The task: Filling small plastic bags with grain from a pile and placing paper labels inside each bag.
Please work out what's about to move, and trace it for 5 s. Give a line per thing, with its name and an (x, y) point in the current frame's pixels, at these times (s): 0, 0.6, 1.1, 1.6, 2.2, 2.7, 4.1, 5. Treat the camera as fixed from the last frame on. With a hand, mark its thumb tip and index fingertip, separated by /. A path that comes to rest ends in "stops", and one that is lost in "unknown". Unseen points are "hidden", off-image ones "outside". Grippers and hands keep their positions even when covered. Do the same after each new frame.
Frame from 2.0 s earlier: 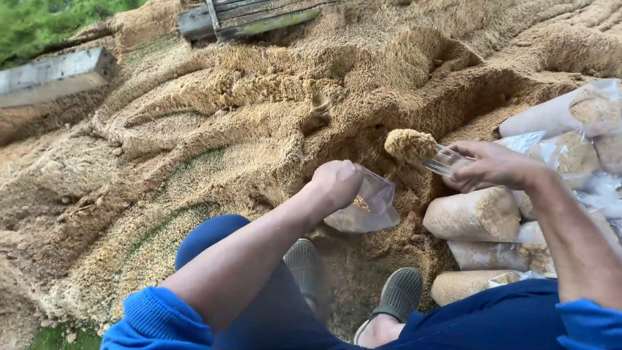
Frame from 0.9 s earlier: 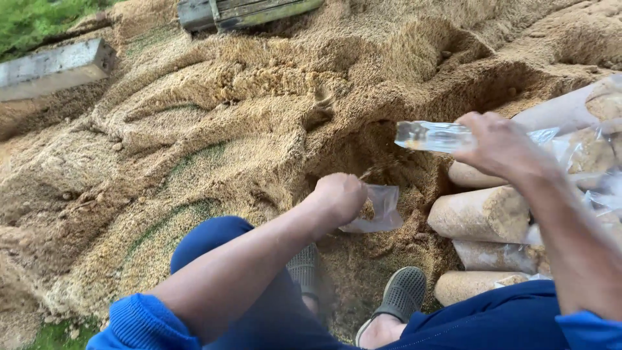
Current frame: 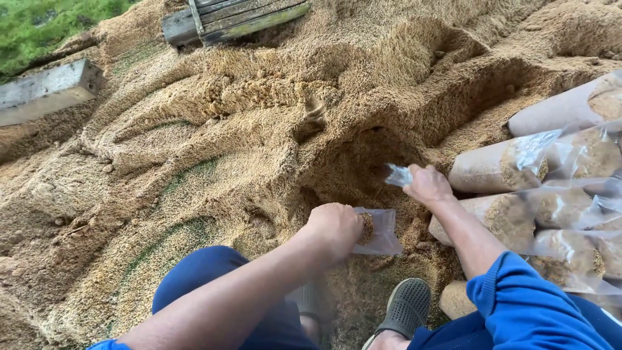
small clear plastic bag of grain: (375, 231) (370, 231) (368, 231) (366, 232) (366, 231) (366, 230) (348, 221) (327, 211)
clear plastic scoop: (399, 176) (403, 174) (407, 177) (404, 172) (396, 180) (397, 177) (377, 187) (377, 210)
left hand: (339, 235)/(340, 240) (338, 232)/(339, 239) (334, 232)/(336, 239) (331, 233)/(332, 241) (332, 235)/(332, 242) (332, 230)/(332, 237) (315, 208)/(315, 217) (300, 181)/(300, 193)
right hand: (407, 187)/(411, 177) (410, 189)/(415, 175) (418, 192)/(420, 182) (416, 183)/(417, 175) (402, 189)/(405, 179) (400, 186)/(406, 174) (394, 181)/(379, 181) (396, 205)/(383, 202)

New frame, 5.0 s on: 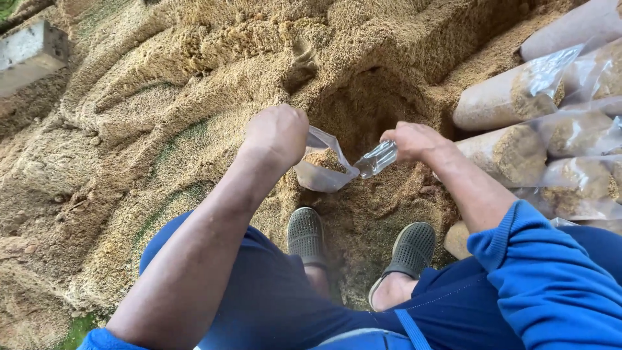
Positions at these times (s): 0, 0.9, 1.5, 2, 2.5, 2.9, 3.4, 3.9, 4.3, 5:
small clear plastic bag of grain: (324, 163) (329, 164) (338, 164) (338, 166) (338, 168) (335, 178) (334, 178) (334, 177) (338, 173) (329, 169)
clear plastic scoop: (377, 158) (390, 126) (367, 124) (370, 117) (403, 100) (403, 132) (359, 149) (364, 128) (407, 94) (406, 127)
left hand: (291, 134)/(293, 146) (294, 150)/(297, 157) (310, 148)/(306, 145) (316, 152)/(315, 154) (320, 149)/(319, 150) (317, 150)/(323, 153) (312, 151)/(322, 145) (304, 148)/(310, 160) (312, 142)/(313, 142) (289, 148)/(292, 159)
right hand: (397, 151)/(382, 150) (398, 138)/(403, 125) (372, 134)/(374, 121) (378, 140)/(380, 117) (422, 123)/(413, 91) (432, 151)/(406, 126) (394, 133)/(353, 130) (393, 108)/(375, 95) (417, 125)/(436, 100) (419, 137)/(425, 126)

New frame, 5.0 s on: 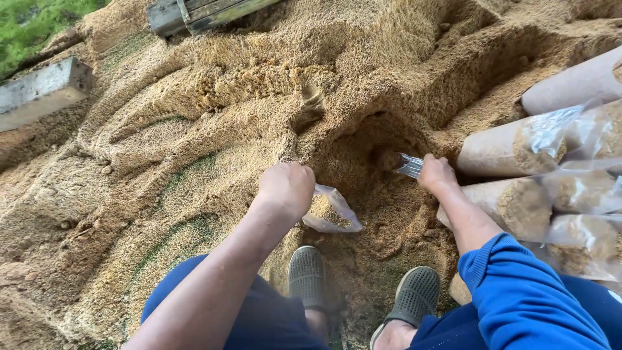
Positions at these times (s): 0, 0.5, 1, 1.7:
clear plastic scoop: (409, 166) (367, 172) (375, 170) (396, 174)
left hand: (292, 188)/(295, 200) (293, 189)/(294, 198) (308, 191)/(310, 193) (311, 197)/(329, 192)
right hand: (422, 176)/(428, 166) (378, 180)/(372, 170) (385, 187)/(383, 165) (423, 191)/(401, 165)

